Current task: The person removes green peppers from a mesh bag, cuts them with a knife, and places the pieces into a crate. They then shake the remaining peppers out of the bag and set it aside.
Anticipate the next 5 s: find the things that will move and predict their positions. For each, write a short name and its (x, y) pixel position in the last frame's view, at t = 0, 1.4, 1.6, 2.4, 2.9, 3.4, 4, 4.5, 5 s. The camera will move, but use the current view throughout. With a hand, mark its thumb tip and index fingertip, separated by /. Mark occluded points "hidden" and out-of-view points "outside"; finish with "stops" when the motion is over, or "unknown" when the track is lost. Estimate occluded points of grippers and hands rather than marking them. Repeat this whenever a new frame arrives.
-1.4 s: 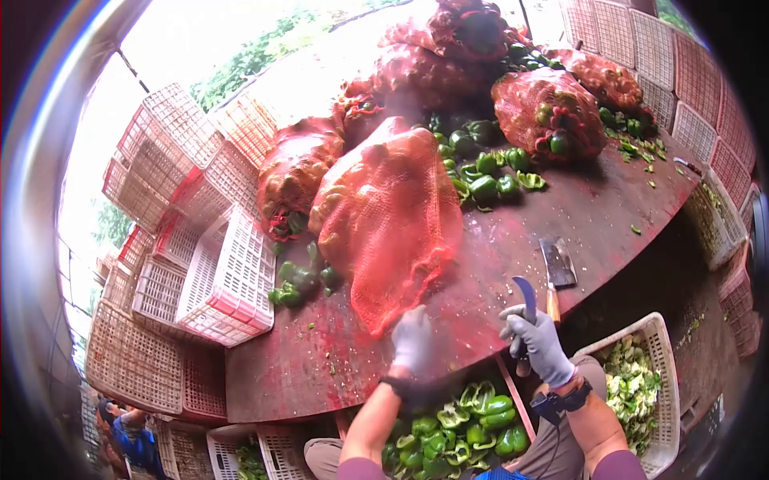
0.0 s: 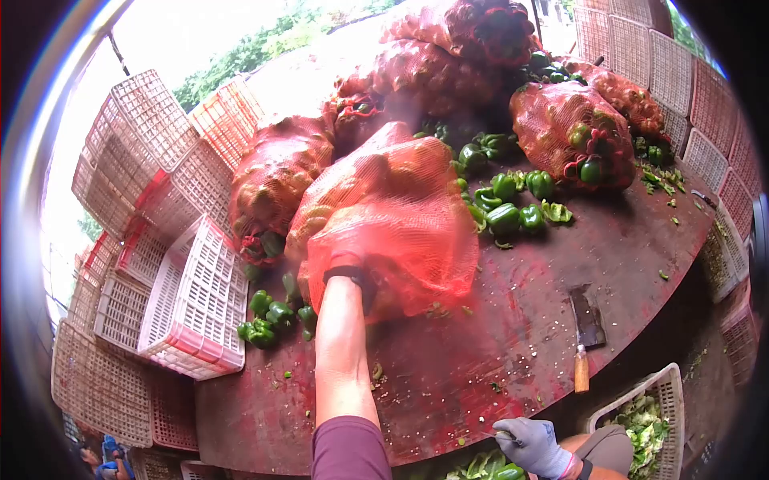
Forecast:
red mesh bag: (387, 222) (386, 259) stops
small curved knife: (505, 437) outside hidden hidden hidden hidden hidden hidden hidden
left hand: (370, 228)/(360, 224) outside/(414, 469) outside outside outside outside outside outside outside
right hand: (501, 434)/(499, 426) outside outside outside outside outside outside outside outside

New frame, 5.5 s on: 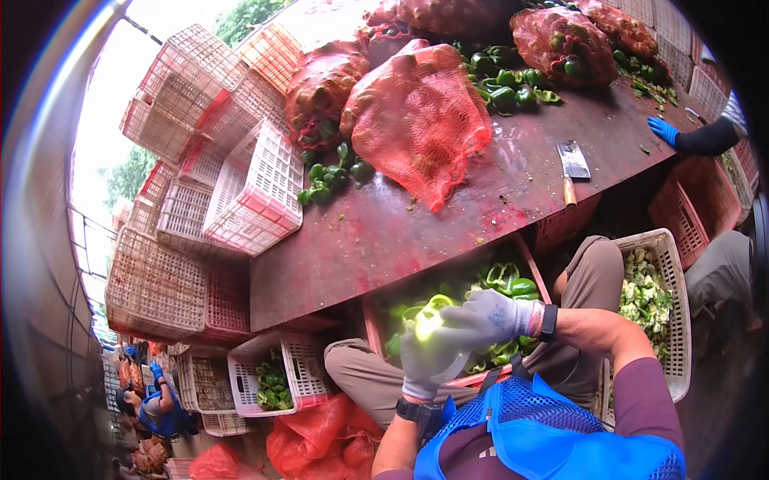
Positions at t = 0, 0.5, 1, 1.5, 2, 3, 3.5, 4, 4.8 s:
small curved knife: hidden hidden hidden (463, 257) (443, 281) (442, 293) (475, 284) (551, 254) (665, 198)
green bell pepper: (430, 319) (426, 322) (425, 317) (449, 288) (446, 316) (453, 306) (477, 296) hidden hidden
left hand: (416, 330)/(435, 309) (420, 329)/(437, 315) (427, 322)/(415, 307) (422, 348)/(411, 323) (436, 327)/(419, 307) (455, 317)/(460, 316) (455, 338)/(449, 329) (505, 307)/(498, 271) (507, 297)/(509, 271)
right hand: (464, 337)/(441, 335) (452, 341)/(435, 332) (435, 315)/(429, 304) (453, 274)/(451, 276) (446, 303)/(454, 303) (453, 311)/(459, 309) (468, 313)/(470, 319) (502, 266)/(505, 265) (654, 227)/(656, 223)

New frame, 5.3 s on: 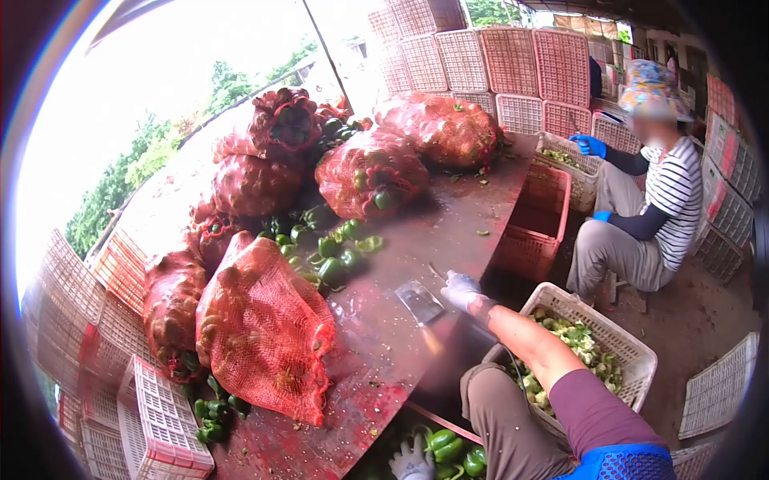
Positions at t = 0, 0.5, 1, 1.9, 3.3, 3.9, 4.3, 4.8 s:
red mesh bag: (264, 326) (264, 326) (264, 326) (255, 323) (289, 353) (250, 351) (251, 356) (126, 293)
small curved knife: (440, 276) (423, 266) (422, 270) (419, 279) stops
left hand: (430, 453)/(418, 436) (430, 454)/(417, 436) (424, 457)/(411, 438) (298, 435)/(296, 424) (263, 371)/(252, 347) (179, 362)/(165, 337) (165, 355)/(166, 351) (61, 262)/(62, 263)
right hand: (446, 288)/(449, 282) (437, 275)/(430, 270) (293, 310)/(287, 281) (206, 301)/(213, 300) (240, 286)/(246, 286) (181, 328)/(182, 335) (199, 329)/(202, 336) (81, 188)/(82, 192)

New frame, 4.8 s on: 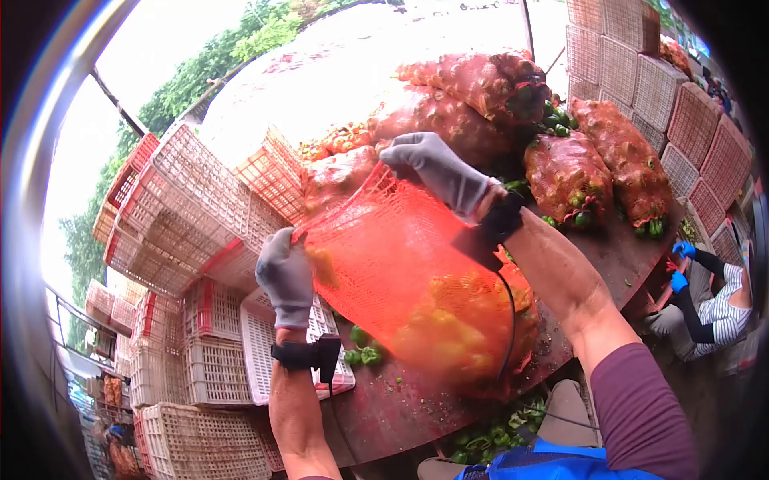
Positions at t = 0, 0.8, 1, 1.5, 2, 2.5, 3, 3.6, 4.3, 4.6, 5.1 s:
red mesh bag: (421, 288) (475, 338) (466, 311) (474, 319) (470, 296) (441, 237) (448, 231) (440, 195) (399, 201) (422, 320) (383, 428)
left hand: (307, 243)/(307, 244) (444, 283)/(440, 264) (416, 274)/(424, 268) (437, 354)/(405, 324) (413, 307)/(414, 311) (341, 215)/(351, 221) (393, 244)/(395, 248) (324, 144)/(334, 157) (439, 221)/(446, 209) (342, 345)/(353, 326) (376, 442)/(352, 426)
right hand: (386, 165)/(392, 172) (415, 287)/(416, 287) (487, 269)/(481, 219) (434, 317)/(428, 305) (449, 254)/(446, 250) (423, 142)/(414, 147) (433, 162)/(432, 174) (441, 79)/(432, 84) (504, 211)/(495, 204) (473, 315)/(462, 305) (378, 419)/(371, 416)

